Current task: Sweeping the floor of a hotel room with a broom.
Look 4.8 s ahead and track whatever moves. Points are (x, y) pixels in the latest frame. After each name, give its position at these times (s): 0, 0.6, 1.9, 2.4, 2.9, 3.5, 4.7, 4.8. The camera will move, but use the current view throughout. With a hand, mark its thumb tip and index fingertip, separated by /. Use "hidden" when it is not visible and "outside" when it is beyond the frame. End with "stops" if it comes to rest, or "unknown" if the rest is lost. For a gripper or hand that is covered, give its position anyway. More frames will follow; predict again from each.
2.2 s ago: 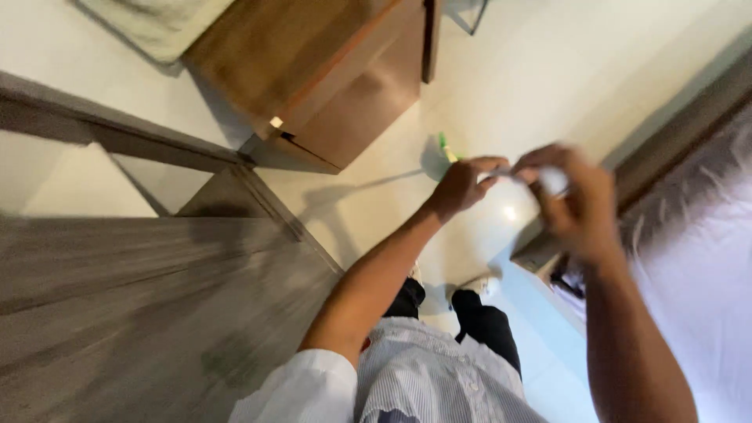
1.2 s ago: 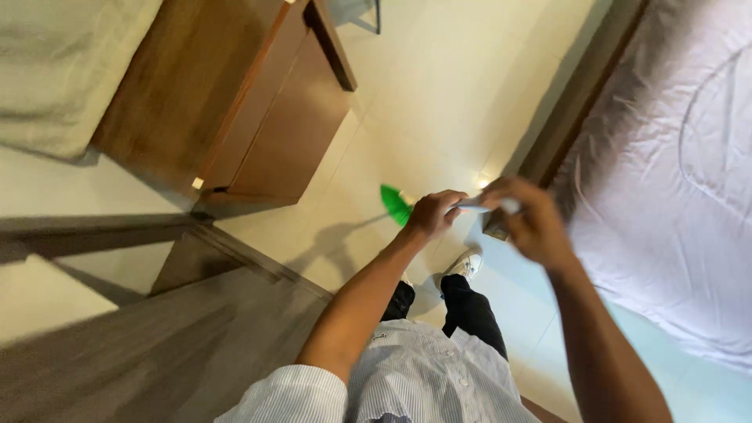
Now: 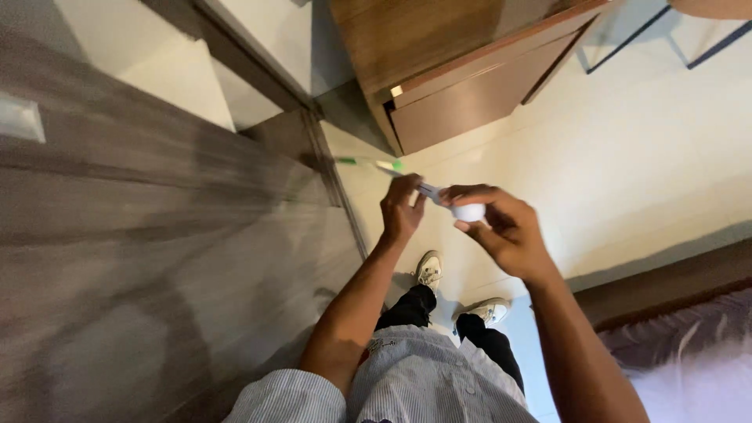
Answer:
broom with green bristles and grey handle: (402, 177) (369, 155) (372, 179) (472, 191) (520, 214) (589, 249) outside (748, 299)
left hand: (427, 192)/(423, 179) (388, 192)/(385, 168) (392, 186)/(388, 174) (467, 195)/(469, 185) (520, 224)/(525, 211) (582, 261)/(592, 251) (742, 318)/outside (703, 311)/(725, 305)
right hand: (459, 225)/(456, 204) (391, 200)/(380, 183) (387, 183)/(384, 170) (465, 196)/(473, 182) (562, 235)/(570, 230) (655, 300)/(668, 287) outside outside

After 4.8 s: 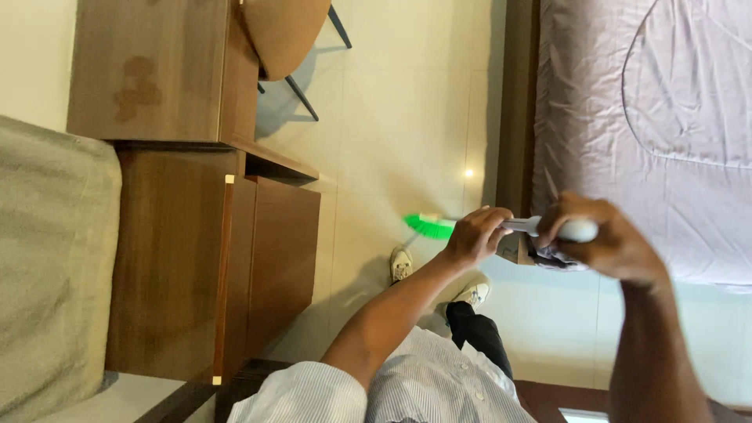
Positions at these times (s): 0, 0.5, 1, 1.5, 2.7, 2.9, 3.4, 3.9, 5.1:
broom with green bristles and grey handle: (501, 223) (455, 204) (458, 168) (475, 168) (346, 164) (386, 157) (373, 198) (436, 192) (535, 138)
left hand: (509, 229)/(509, 215) (469, 211)/(474, 199) (487, 193)/(491, 181) (488, 202)/(497, 193) (379, 182)/(384, 168) (407, 179)/(411, 163) (404, 209)/(404, 198) (469, 209)/(466, 195) (554, 161)/(558, 147)
right hand: (553, 246)/(545, 240) (529, 232)/(532, 226) (518, 240)/(512, 226) (497, 252)/(490, 245) (397, 188)/(403, 179) (407, 190)/(407, 177) (433, 204)/(438, 190) (512, 231)/(508, 219) (635, 192)/(644, 183)

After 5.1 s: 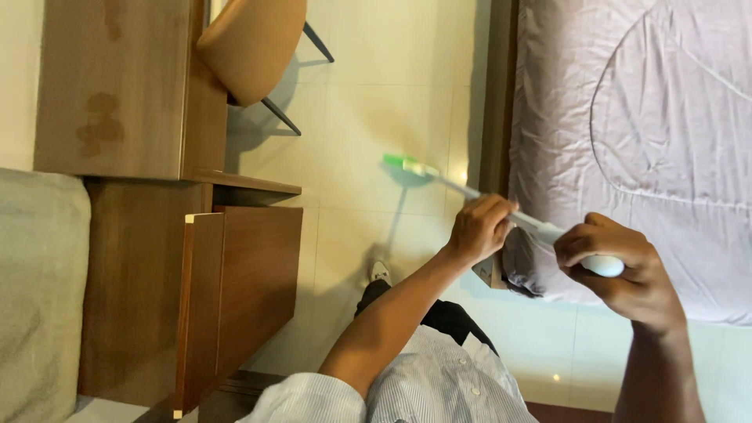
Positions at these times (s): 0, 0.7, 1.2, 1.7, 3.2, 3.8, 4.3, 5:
broom with green bristles and grey handle: (482, 199) (412, 162) (407, 95) (414, 123) (470, 46) (439, 41) (356, 47) (415, 5)
left hand: (508, 213)/(511, 202) (432, 176)/(433, 165) (433, 139)/(439, 126) (435, 162)/(441, 151) (497, 85)/(502, 70) (457, 75)/(465, 54) (399, 70)/(404, 55) (443, 48)/(450, 35)
right hand: (564, 271)/(569, 267) (472, 178)/(472, 162) (416, 153)/(405, 141) (419, 168)/(415, 155) (537, 94)/(544, 85) (485, 64)/(487, 45) (444, 34)/(449, 10) outside

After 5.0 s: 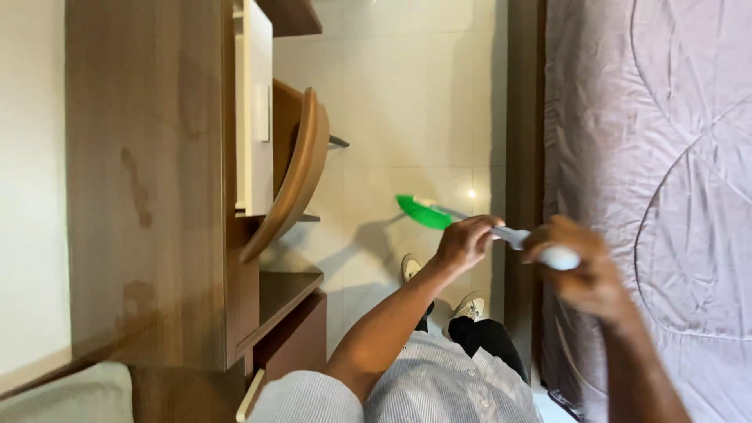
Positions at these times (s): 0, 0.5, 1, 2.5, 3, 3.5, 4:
broom with green bristles and grey handle: (472, 221) (535, 214) (553, 138) (388, 311) (393, 259) (350, 219) (353, 177)
tan chair with curved back and black legs: (296, 165) (296, 165) (296, 165) (296, 165) (296, 165) (304, 158) (300, 123)
left hand: (493, 232)/(501, 224) (562, 233)/(572, 223) (581, 162)/(591, 146) (398, 288)/(385, 275) (314, 243)/(294, 238) (295, 215)/(279, 210) (308, 166)/(301, 166)
right hand: (550, 272)/(533, 260) (651, 274)/(657, 264) (674, 188)/(681, 176) (437, 290)/(437, 288) (373, 172)/(359, 153) (313, 147)/(295, 127) (326, 91)/(312, 76)

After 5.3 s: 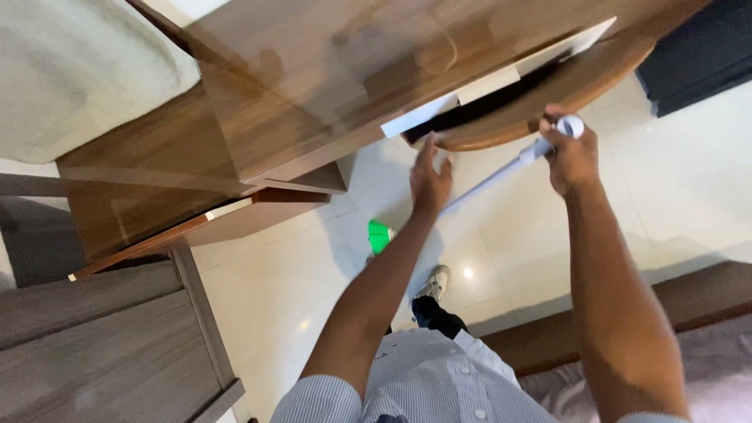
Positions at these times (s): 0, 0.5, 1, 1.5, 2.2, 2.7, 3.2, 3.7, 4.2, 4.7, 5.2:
broom with green bristles and grey handle: (476, 190) (459, 216) (361, 194) (375, 223) (389, 259) (458, 308) (507, 320) (519, 289) (533, 234) (530, 196) (637, 292)
tan chair with curved back and black legs: (535, 108) (481, 112) stops
left hand: (449, 159)/(430, 133) (463, 222)/(469, 207) (379, 218)/(391, 203) (394, 249)/(409, 248) (411, 292)/(420, 286) (464, 335)/(477, 327) (497, 334)/(513, 331) (522, 318)/(538, 318) (530, 261)/(545, 262) (517, 225)/(535, 224) (609, 329)/(637, 334)
right hand: (544, 126)/(552, 108) (563, 209)/(573, 214) (384, 242)/(390, 242) (410, 297)/(416, 303) (422, 346)/(431, 345) (427, 392)/(439, 387) (487, 402)/(494, 392) (567, 401)/(579, 407) (566, 323)/(576, 327) (563, 263)/(571, 260) outside

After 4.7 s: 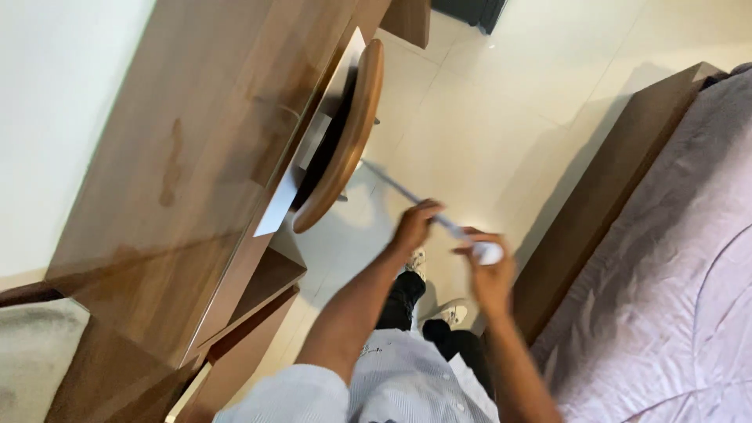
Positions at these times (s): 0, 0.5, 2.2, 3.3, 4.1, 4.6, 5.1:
broom with green bristles and grey handle: (411, 197) (536, 221) (680, 284) (641, 141) (609, 49) (589, 40) (634, 101)
left hand: (430, 217)/(442, 207) (541, 267)/(560, 257) (679, 314)/(702, 309) (631, 183)/(651, 169) (593, 104)/(609, 96) (575, 99)/(590, 91) (637, 149)/(650, 140)
right hand: (464, 243)/(468, 236) (650, 345)/(657, 310) outside outside (704, 77)/(693, 90) (651, 73)/(643, 87) outside

